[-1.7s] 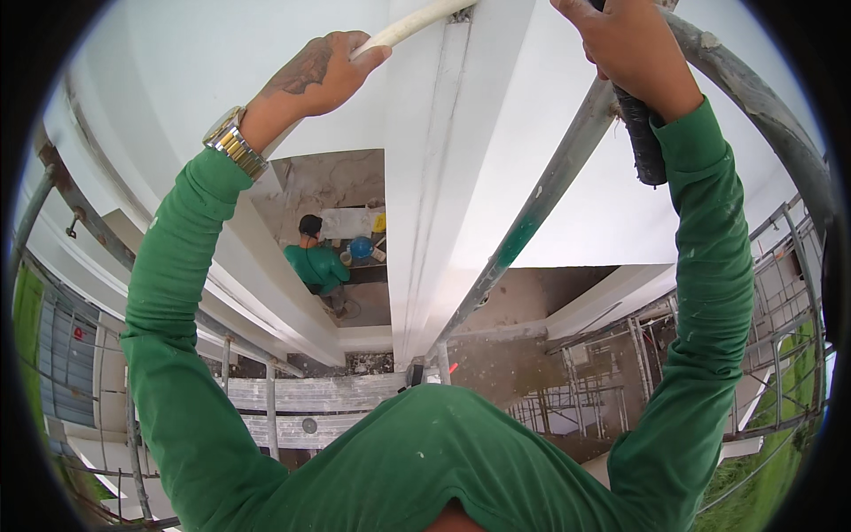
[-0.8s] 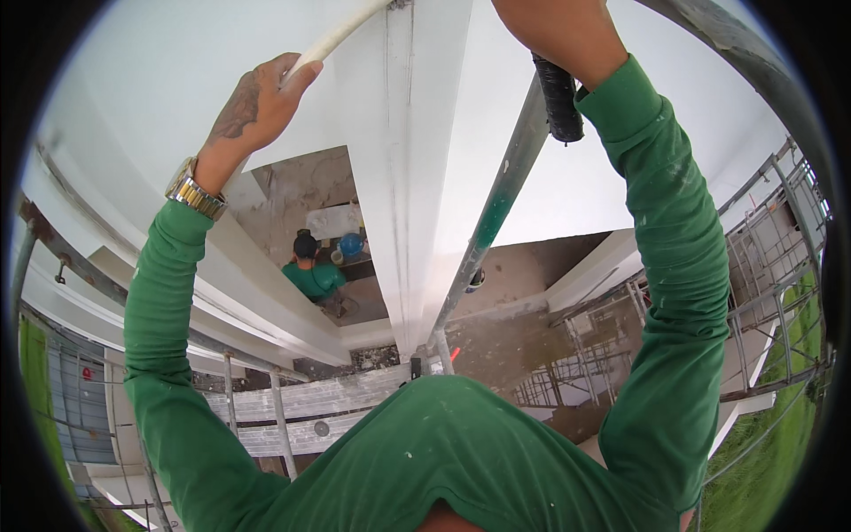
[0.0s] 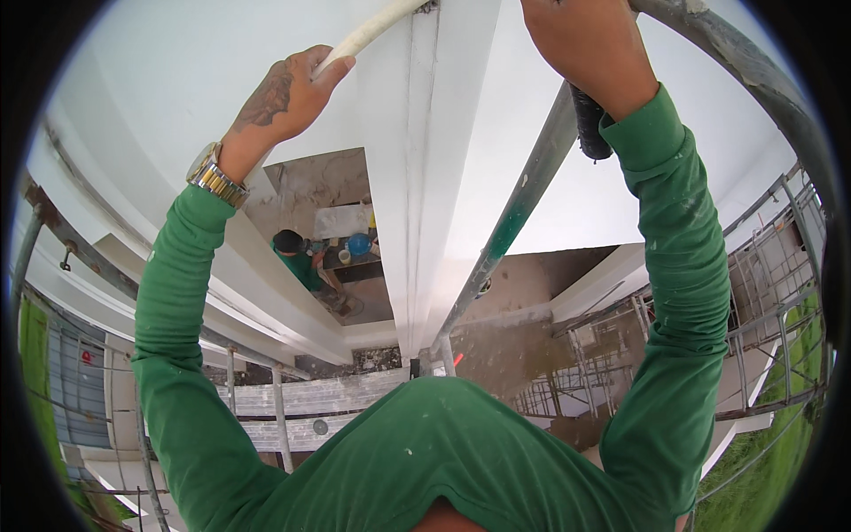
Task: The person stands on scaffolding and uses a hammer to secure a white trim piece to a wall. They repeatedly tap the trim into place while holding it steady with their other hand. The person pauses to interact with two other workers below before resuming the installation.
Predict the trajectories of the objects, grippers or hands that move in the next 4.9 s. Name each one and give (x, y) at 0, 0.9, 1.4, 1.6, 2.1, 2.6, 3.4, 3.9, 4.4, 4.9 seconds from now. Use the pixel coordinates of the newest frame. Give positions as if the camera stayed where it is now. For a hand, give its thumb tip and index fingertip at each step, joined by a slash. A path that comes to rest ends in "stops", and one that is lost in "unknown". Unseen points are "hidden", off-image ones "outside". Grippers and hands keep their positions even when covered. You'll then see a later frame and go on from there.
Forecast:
cream plastic pipe with nail: (328, 63) (357, 167) (336, 452) (336, 464) (342, 435) (360, 466) (305, 477) (294, 468) (297, 453) (314, 302)
black-handled claw hammer: (586, 113) (504, 183) (511, 324) (510, 350) (509, 388) (495, 398) (473, 412) (471, 424) (468, 435) (485, 403)
left hand: (353, 57)/(332, 65) (361, 185)/(355, 180) (348, 455)/(347, 466) (346, 466)/(345, 476) (354, 438)/(353, 452) (369, 464)/(371, 480) (312, 476)/(314, 487) (301, 476)/(301, 481) (303, 457)/(301, 460) (313, 327)/(309, 325)
right hand: outside (487, 208)/(491, 201) (504, 440)/(509, 440) (510, 445)/(515, 444) (503, 403)/(508, 402) (514, 409)/(519, 409) (465, 428)/(472, 429) (471, 452)/(476, 444) (462, 445)/(463, 449) (479, 410)/(484, 415)

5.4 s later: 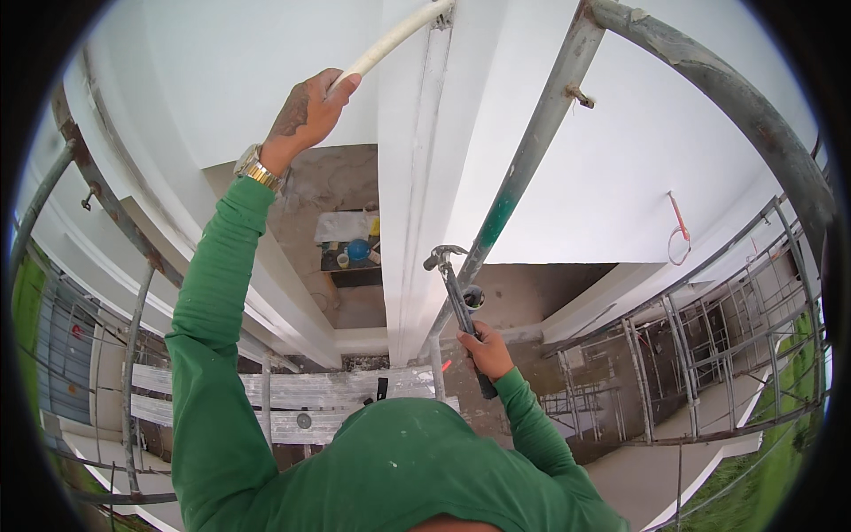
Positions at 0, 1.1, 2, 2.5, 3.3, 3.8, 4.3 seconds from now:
black-handled claw hammer: (463, 318) (531, 41) (509, 23) (498, 40) (502, 41) (485, 56) (516, 53)
left hand: (355, 77)/(341, 97) (377, 61)/(353, 80) (367, 66)/(344, 76) stops
right hand: (461, 333)/(462, 332) (506, 9)/outside (494, 28)/outside (492, 51)/(512, 9) (490, 42)/outside (487, 62)/(494, 24) (504, 62)/(516, 25)

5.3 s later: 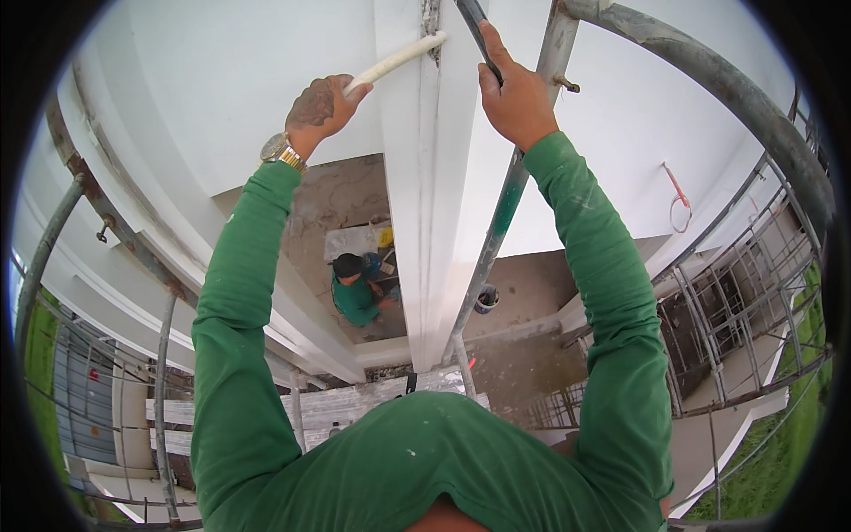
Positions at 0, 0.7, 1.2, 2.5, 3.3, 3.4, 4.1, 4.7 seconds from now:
cream plastic pipe with nail: (364, 78) (364, 112) (358, 396) (361, 397) (367, 383) (369, 382) (375, 377) (378, 386)
black-handled claw hammer: (485, 47) (492, 140) hidden (507, 415) (505, 406) (505, 406) (504, 399) (505, 398)
left hand: (370, 81)/(347, 93) (368, 120)/(355, 131) (362, 404)/(362, 421) (368, 397)/(359, 413) (374, 387)/(366, 402) (375, 387)/(367, 403) (382, 383)/(373, 398) (385, 393)/(374, 406)
right hand: (484, 71)/(484, 31) (482, 165)/(488, 138) (499, 434)/(502, 434) (496, 426)/(499, 432) (497, 404)/(504, 408) stops

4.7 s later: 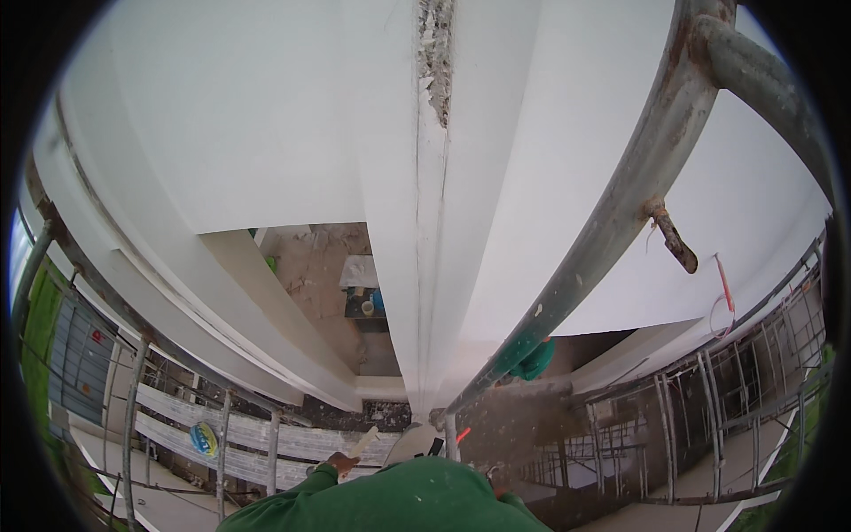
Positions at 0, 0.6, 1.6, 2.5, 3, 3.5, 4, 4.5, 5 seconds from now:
cream plastic pipe with nail: (355, 452) (355, 448) (351, 449) (352, 452) (347, 442) (313, 491) (305, 480) (340, 473) (321, 468)
black-handled claw hammer: (490, 481) (491, 480) (489, 493) (494, 492) (501, 498) (472, 507) (481, 512) (472, 508) (474, 505)
left hand: (361, 461)/(347, 471) (359, 455)/(347, 468) (357, 454)/(347, 465) (360, 459)/(350, 470) (354, 446)/(344, 457) (319, 494)/(311, 505) (311, 484)/(308, 496) (344, 481)/(334, 492) (328, 474)/(320, 487)

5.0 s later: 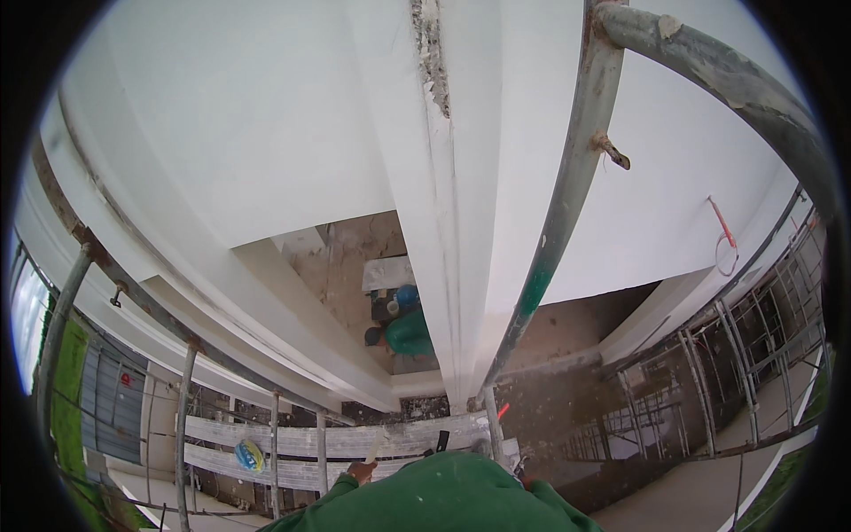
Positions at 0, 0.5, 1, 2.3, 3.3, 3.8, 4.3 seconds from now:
cream plastic pipe with nail: (370, 458) (375, 458) (376, 461) (382, 454) (385, 452) (411, 416) (507, 372)
black-handled claw hammer: (521, 475) (518, 477) (517, 481) (520, 485) (524, 487) (522, 488) (467, 516)
left hand: (378, 462)/(371, 476) (381, 464)/(372, 479) (383, 467)/(371, 479) (389, 463)/(375, 472) (391, 464)/(377, 474) (415, 427)/(403, 420) (502, 374)/(511, 359)
right hand: (511, 478)/(519, 480) (508, 482)/(515, 484) (508, 491)/(514, 491) (502, 492)/(507, 490) (511, 490)/(515, 490) (514, 490)/(512, 499) (460, 507)/(463, 518)

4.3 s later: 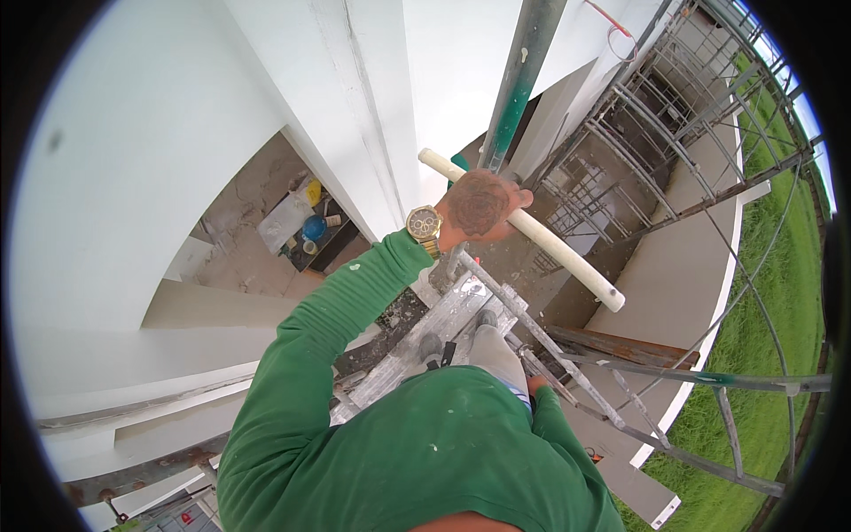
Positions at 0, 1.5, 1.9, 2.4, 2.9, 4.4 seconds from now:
cream plastic pipe with nail: (519, 219) (499, 141) (505, 144) (506, 141) (504, 142) (510, 147)
left hand: (514, 224)/(514, 204) (494, 156)/(486, 134) (502, 158)/(494, 136) stops
right hand: (519, 375)/(526, 383) (433, 452)/(430, 456) (433, 457)/(432, 462) (442, 459)/(443, 463) (447, 455)/(449, 460) (454, 458)/(459, 461)

